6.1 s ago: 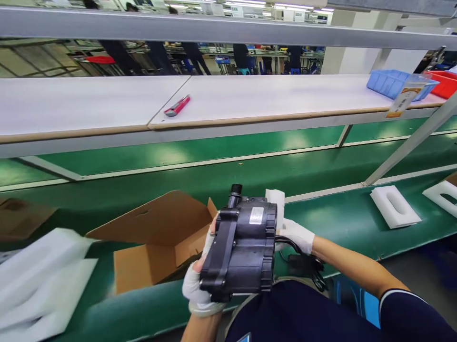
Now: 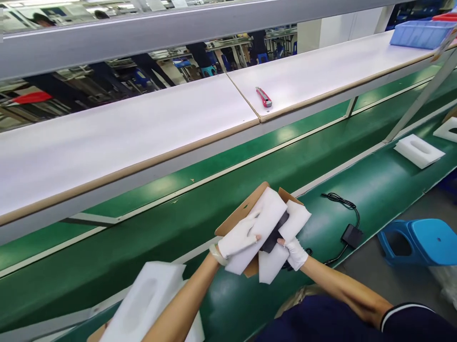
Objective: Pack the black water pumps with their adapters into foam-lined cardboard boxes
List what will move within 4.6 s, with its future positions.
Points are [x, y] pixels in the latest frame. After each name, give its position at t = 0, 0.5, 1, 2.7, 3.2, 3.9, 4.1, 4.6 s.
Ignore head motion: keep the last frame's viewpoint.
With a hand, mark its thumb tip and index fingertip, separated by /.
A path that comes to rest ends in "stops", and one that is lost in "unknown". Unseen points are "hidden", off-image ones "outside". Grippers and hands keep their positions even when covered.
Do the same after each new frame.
black water pump: [274, 233] [264, 231] [252, 249] [263, 243] [259, 250] stops
black power adapter with cord: [352, 237] [352, 237] [352, 237] [306, 281] [301, 273] [311, 272] [315, 274] [358, 288]
white foam insert: hidden [266, 247] hidden [266, 259] [261, 261] [261, 267] stops
white foam insert: [257, 228] [248, 226] [251, 237] [256, 234] stops
left hand: [264, 238]/[268, 226] [256, 227]/[261, 217] [258, 217]/[259, 222] [255, 268]/[250, 240] [258, 272]/[250, 240] [272, 284]/[270, 269] [278, 294]/[279, 283] [282, 290]/[272, 274]

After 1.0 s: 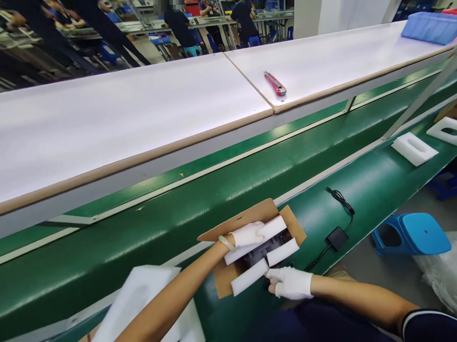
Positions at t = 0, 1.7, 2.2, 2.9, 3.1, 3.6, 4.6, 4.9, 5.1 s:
black water pump: [261, 252] [267, 244] [262, 255] stops
black power adapter with cord: [337, 238] [316, 278] [307, 271] [317, 270] [320, 271] [374, 288] [346, 292] [348, 298] [333, 306]
white foam insert: hidden [272, 259] [267, 262] [268, 270] stops
left hand: [264, 217]/[265, 221] [258, 268]/[252, 239] [262, 272]/[252, 240] [278, 284]/[275, 270] [286, 294]/[286, 284] [294, 292]/[283, 277] [366, 315]/[351, 269] [285, 293]/[268, 260] [282, 275]/[286, 243]

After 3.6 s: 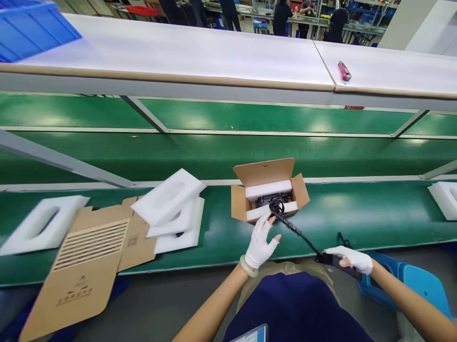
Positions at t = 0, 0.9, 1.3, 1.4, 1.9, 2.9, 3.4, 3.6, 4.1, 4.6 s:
black power adapter with cord: [344, 263] [326, 219] [325, 226] [310, 230] [282, 194] [241, 214] hidden hidden hidden hidden
brown cardboard box: [269, 195] [269, 195] [269, 195] [269, 195] [269, 195] hidden hidden [269, 208] stops
left hand: [277, 235]/[275, 219] [334, 233]/[335, 215] [278, 212]/[274, 190] [279, 206]/[290, 193] [293, 235]/[299, 223] unknown
right hand: [348, 261]/[326, 257] [333, 239]/[339, 214] [339, 232]/[321, 232] [325, 240]/[311, 217] [288, 202]/[289, 192] [240, 218]/[244, 216] unknown

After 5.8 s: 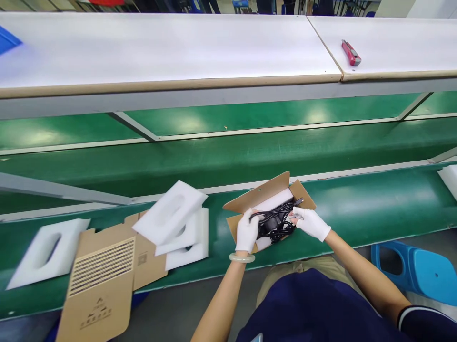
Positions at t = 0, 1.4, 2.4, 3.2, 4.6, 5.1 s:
black power adapter with cord: [280, 222] [283, 213] [290, 204] [278, 210] [276, 207] [274, 210]
left hand: [258, 214]/[262, 211] [273, 210]/[273, 211] [294, 205]/[291, 198] [289, 223]/[294, 218] [292, 226]/[295, 218] [297, 223]/[295, 217]
right hand: [291, 221]/[289, 219] [295, 208]/[293, 210] [295, 219]/[295, 215] [297, 216]/[297, 213] [294, 213]/[297, 208] [295, 213]/[293, 208]

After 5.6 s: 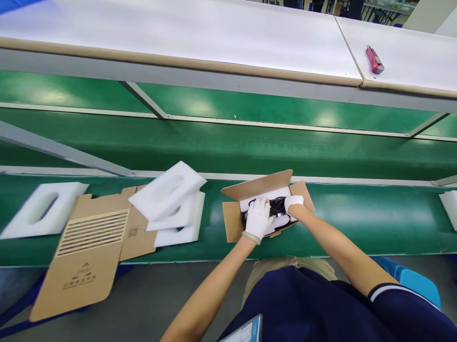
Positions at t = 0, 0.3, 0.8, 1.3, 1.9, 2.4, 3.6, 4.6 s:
black power adapter with cord: [276, 206] [279, 207] [280, 210] [280, 208] [275, 210] [267, 214] [263, 214] [261, 215]
left hand: [275, 218]/[271, 204] [273, 219]/[272, 212] [276, 219]/[275, 214] [275, 215]/[278, 210] [276, 215]/[278, 209] [245, 229]/[247, 215] [258, 217]/[258, 216] [256, 218]/[256, 216]

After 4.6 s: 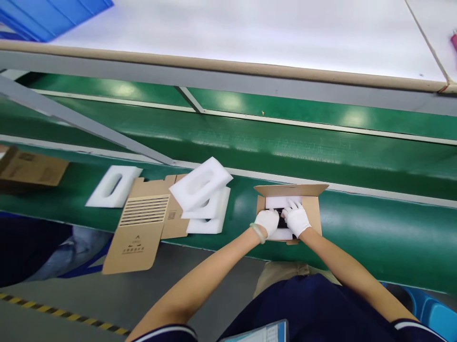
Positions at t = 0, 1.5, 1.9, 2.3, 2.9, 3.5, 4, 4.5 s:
brown cardboard box: [288, 213] [292, 222] [293, 225] [293, 220] stops
left hand: [277, 221]/[277, 218] [283, 225]/[289, 220] [268, 247]/[265, 220] [267, 236]/[269, 226] [269, 240]/[271, 230] [280, 240]/[285, 232] [284, 238]/[288, 230] [290, 244]/[288, 231]
right hand: [284, 214]/[283, 214] [317, 238]/[319, 237] [315, 243]/[318, 223] [320, 233]/[319, 221] [318, 237]/[311, 227] [316, 236]/[308, 231] [298, 244]/[296, 245] [297, 242]/[294, 239]

